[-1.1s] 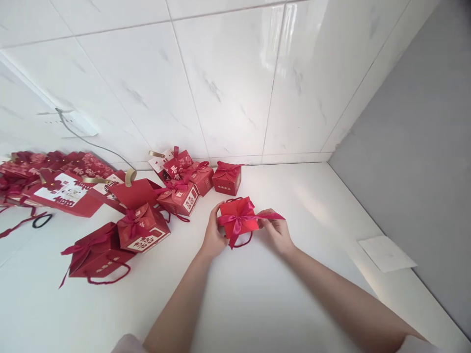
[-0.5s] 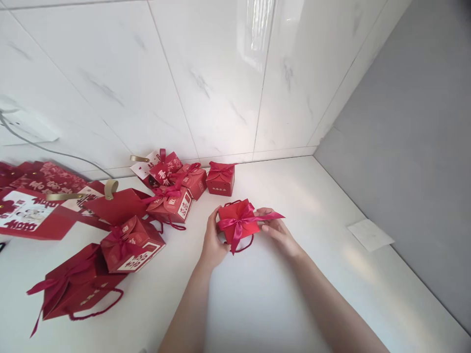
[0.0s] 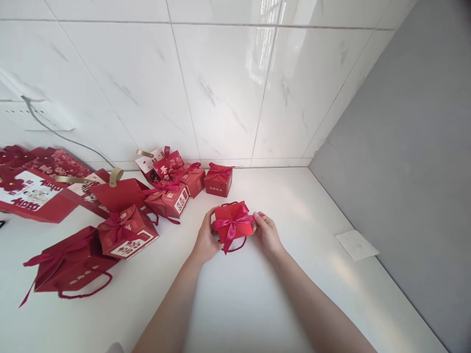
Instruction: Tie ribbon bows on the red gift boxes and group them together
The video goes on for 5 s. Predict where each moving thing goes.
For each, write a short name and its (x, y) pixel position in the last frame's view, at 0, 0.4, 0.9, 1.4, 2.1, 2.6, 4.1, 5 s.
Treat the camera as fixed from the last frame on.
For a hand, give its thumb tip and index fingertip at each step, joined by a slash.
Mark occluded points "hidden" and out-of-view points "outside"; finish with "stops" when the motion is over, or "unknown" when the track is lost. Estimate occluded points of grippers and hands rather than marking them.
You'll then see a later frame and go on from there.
red gift box with ribbon bow and round gold emblem: (233, 223) (225, 219) (227, 209) (225, 205) (225, 205) (230, 205) (233, 205) (226, 207)
left hand: (231, 239)/(221, 209) (229, 241)/(215, 209) (219, 216)/(215, 202) (209, 205)/(220, 201) (208, 206)/(220, 201) (213, 211)/(214, 204) stops
right hand: (255, 212)/(255, 226) (246, 213)/(248, 214) (243, 217)/(239, 199) (242, 217)/(240, 196) (241, 217)/(239, 199) (245, 217)/(248, 197) (243, 220)/(251, 197) (241, 218)/(240, 205)

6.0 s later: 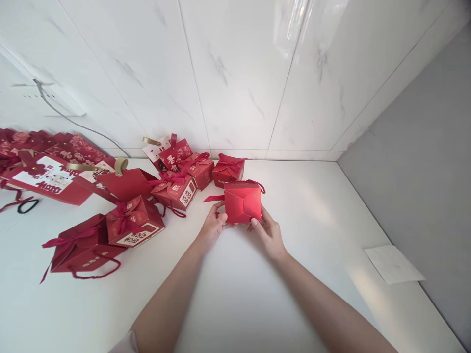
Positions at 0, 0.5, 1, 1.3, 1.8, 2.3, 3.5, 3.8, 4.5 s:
red gift box with ribbon bow and round gold emblem: (243, 202) (243, 201) (243, 202) (242, 201) (238, 201) (219, 201) (224, 203) (239, 208) (238, 209)
left hand: (226, 214)/(228, 204) (226, 212)/(227, 203) (225, 212)/(227, 203) (225, 212)/(227, 203) (217, 210)/(229, 201) (200, 204)/(226, 200) (215, 214)/(209, 192) (220, 218)/(203, 193) (217, 212)/(211, 195)
right hand: (254, 219)/(249, 205) (252, 219)/(252, 202) (252, 219)/(252, 202) (252, 219)/(252, 202) (252, 221)/(255, 199) (251, 231)/(251, 215) (258, 216)/(257, 207) (271, 209)/(265, 204) (259, 210)/(260, 203)

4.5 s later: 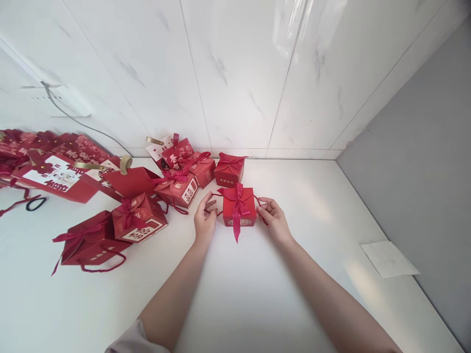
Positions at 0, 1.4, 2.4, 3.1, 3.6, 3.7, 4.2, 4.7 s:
red gift box with ribbon bow and round gold emblem: (238, 206) (232, 225) (235, 228) (221, 223) (213, 232) (214, 232) (213, 228) (228, 230)
left hand: (218, 208)/(212, 192) (197, 238)/(197, 223) (238, 242)/(229, 194) (215, 238)/(224, 192) (214, 215)/(213, 205) (212, 217)/(208, 215) (205, 209)/(205, 195) (212, 209)/(214, 196)
right hand: (258, 207)/(259, 200) (275, 211)/(273, 209) (269, 223)/(262, 220) (266, 227)/(262, 223) (265, 227)/(261, 223) (265, 227)/(260, 225) (264, 227)/(260, 227) (263, 230)/(261, 218)

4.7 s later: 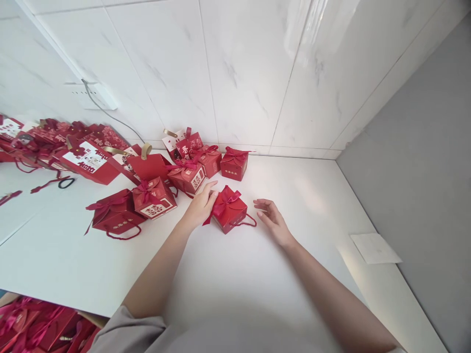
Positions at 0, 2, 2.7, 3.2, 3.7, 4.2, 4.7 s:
red gift box with ribbon bow and white label: (154, 197) (154, 197) (154, 197) (154, 197) (195, 221) (226, 221) (234, 198)
right hand: (260, 212)/(259, 203) (250, 240)/(248, 243) (249, 239)/(246, 242) (245, 236)/(242, 241) (245, 234)/(243, 238) (253, 210)/(250, 205) (260, 204)/(266, 192)

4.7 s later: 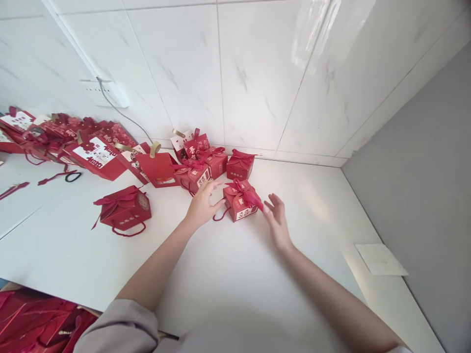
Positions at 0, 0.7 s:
red gift box with ribbon bow and white label: (240, 200) (238, 184)
red gift bag with gold handle and window: (158, 169) (152, 160)
left hand: (223, 200)/(223, 182) (174, 163)/(127, 152)
right hand: (266, 207)/(272, 196) (241, 229)/(239, 215)

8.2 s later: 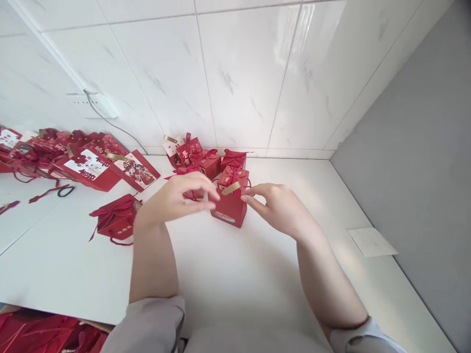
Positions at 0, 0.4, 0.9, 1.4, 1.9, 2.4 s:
red gift bag with gold handle and window: (230, 206) (235, 204) (239, 211) (240, 218) (241, 202) (239, 201)
right hand: (246, 198)/(240, 201) (245, 196)/(232, 176) (252, 187)/(236, 176) (250, 184)/(247, 186) (248, 186)/(245, 189) (247, 189)/(240, 190)

